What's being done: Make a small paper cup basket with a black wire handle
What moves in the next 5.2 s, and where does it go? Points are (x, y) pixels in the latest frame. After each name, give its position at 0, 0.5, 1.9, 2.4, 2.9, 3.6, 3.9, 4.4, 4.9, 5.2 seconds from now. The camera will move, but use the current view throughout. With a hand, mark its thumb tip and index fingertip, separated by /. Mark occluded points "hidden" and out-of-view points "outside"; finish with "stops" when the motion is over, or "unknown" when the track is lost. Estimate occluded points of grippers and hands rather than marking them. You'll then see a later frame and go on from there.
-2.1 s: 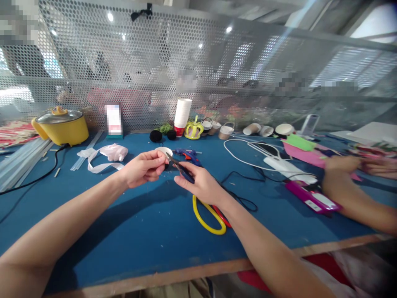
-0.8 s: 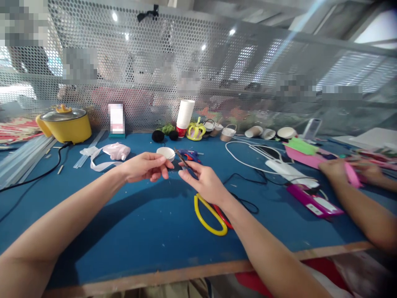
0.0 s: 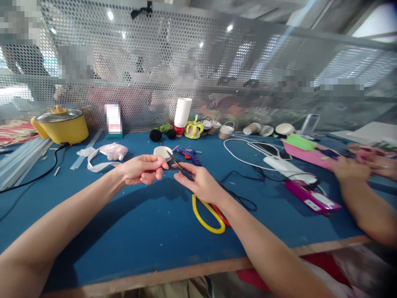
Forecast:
blue-handled pliers: (181, 168) (182, 133) (183, 147) stops
thin metal wire: (169, 161) (143, 135) (151, 144) (152, 143) (158, 137) (164, 156) stops
left hand: (165, 164)/(166, 168) (140, 140)/(144, 143) (148, 149)/(150, 153) (150, 150)/(152, 154) (153, 147)/(157, 152) (156, 168)/(153, 178) (156, 167)/(158, 172) (157, 171)/(155, 174) (154, 173)/(153, 175) (152, 175)/(150, 179)
right hand: (174, 174)/(168, 165) (178, 139)/(178, 132) unknown

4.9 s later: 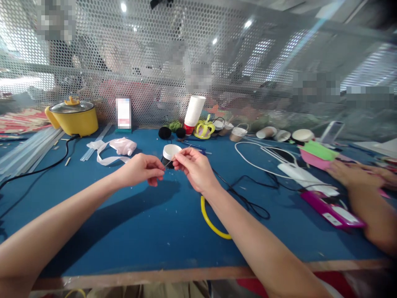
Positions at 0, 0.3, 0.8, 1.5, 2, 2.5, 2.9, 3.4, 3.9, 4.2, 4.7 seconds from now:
left hand: (165, 172)/(163, 173) (163, 174)/(161, 177) (170, 177)/(164, 179) (169, 175)/(164, 179) (169, 176)/(164, 181) (170, 175)/(166, 181) (168, 178)/(166, 183) (168, 178)/(165, 184) (167, 175)/(168, 181) stops
right hand: (176, 153)/(179, 155) (171, 157)/(175, 157) (171, 157)/(174, 158) (168, 160)/(169, 164) (171, 158)/(172, 164) (170, 162)/(171, 162) (177, 157)/(176, 158) (177, 157)/(177, 159) (178, 155)/(176, 156) (169, 163)/(170, 164) (170, 161)/(171, 162)

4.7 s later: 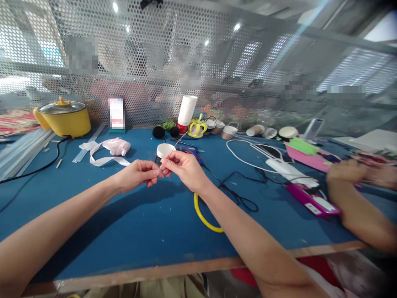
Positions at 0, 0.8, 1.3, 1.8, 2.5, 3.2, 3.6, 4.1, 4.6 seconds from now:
thin metal wire: (174, 150) (171, 155) (170, 157) (170, 159) (166, 166) (163, 170) (157, 181) (157, 179) (162, 173)
right hand: (162, 159)/(164, 160) (167, 154)/(167, 159) (166, 154)/(166, 161) (169, 152)/(170, 155) (168, 155)/(164, 156) (167, 154)/(162, 157) (167, 153)/(162, 156) (166, 155)/(169, 158) (165, 156)/(169, 160)

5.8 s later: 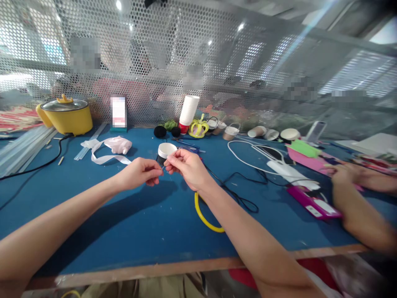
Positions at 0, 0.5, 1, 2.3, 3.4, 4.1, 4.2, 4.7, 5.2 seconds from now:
thin metal wire: (168, 161) (172, 156) (172, 155) (184, 136) (154, 160) hidden hidden hidden (161, 151)
small black and white paper cup: (166, 153) (166, 153) (166, 153) (148, 144) stops
blue hot glue gun: (195, 153) (195, 153) (195, 153) (195, 153) (195, 153) (195, 153) (195, 149) (202, 152) (213, 136)
black yarn strand: hidden hidden hidden (158, 160) (155, 165) (157, 158) (157, 158) (157, 161) (152, 177)
left hand: (164, 172)/(160, 177) (165, 174)/(160, 177) (166, 176)/(160, 179) (151, 149)/(148, 141) (150, 159)/(149, 162) (155, 163)/(152, 167) (153, 168)/(151, 171) (158, 173)/(157, 172) (162, 153)/(162, 159)
right hand: (166, 156)/(170, 159) (164, 159)/(168, 163) (162, 162)/(165, 164) (204, 139)/(205, 144) (156, 166)/(155, 163) (183, 154)/(184, 155) (194, 156)/(195, 155) (203, 157)/(200, 159) (193, 161)/(189, 161)

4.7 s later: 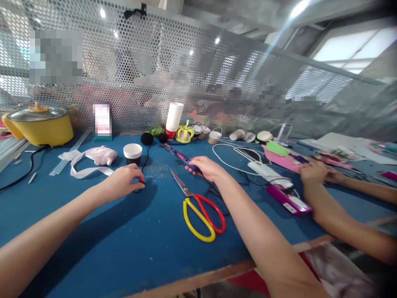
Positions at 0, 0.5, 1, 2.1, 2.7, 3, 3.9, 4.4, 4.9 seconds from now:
blue hot glue gun: (185, 161) (182, 159) (179, 167) (178, 164) (180, 165) (179, 163) (180, 165) (183, 164) (182, 161)
black yarn strand: (143, 170) (137, 189) stops
left hand: (144, 183)/(143, 182) (146, 164)/(146, 169) (149, 165)/(143, 170) (150, 165)/(144, 171) stops
right hand: (189, 163)/(186, 165) (177, 170)/(174, 170) (176, 174)/(179, 178) (177, 173)/(182, 181) (177, 173)/(180, 182) (177, 171)/(181, 181) stops

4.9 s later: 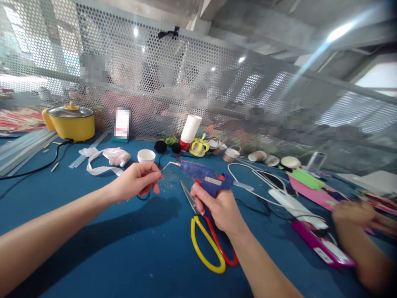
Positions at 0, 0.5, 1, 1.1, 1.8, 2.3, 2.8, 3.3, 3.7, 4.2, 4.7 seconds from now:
thin metal wire: (162, 170) (161, 169) (153, 158) (157, 161) (156, 155) (162, 164) (152, 171) (160, 165) (165, 174) (164, 177) (163, 174)
blue hot glue gun: (206, 178) (203, 178) (216, 174) (219, 165) (196, 172) (194, 175) stops
black yarn strand: (145, 198) (145, 198) (145, 198) (145, 199) (144, 200) (145, 197) (146, 196) (166, 190) (170, 182) (169, 183) (166, 177)
left hand: (163, 173)/(159, 180) (162, 173)/(158, 180) (155, 161)/(150, 166) (157, 163)/(152, 168) (155, 161)/(150, 163) (163, 171)/(158, 175) (152, 183)/(150, 183) (161, 172)/(156, 172) (163, 171)/(163, 166) (163, 173)/(162, 170) (160, 169)/(158, 166)
right hand: (193, 184)/(194, 196) (192, 186)/(193, 197) (205, 180)/(199, 183) (210, 172)/(205, 173) (194, 171)/(196, 180) (176, 174)/(174, 173) (184, 170)/(183, 170) (179, 175)/(177, 178) (177, 179)/(175, 181) stops

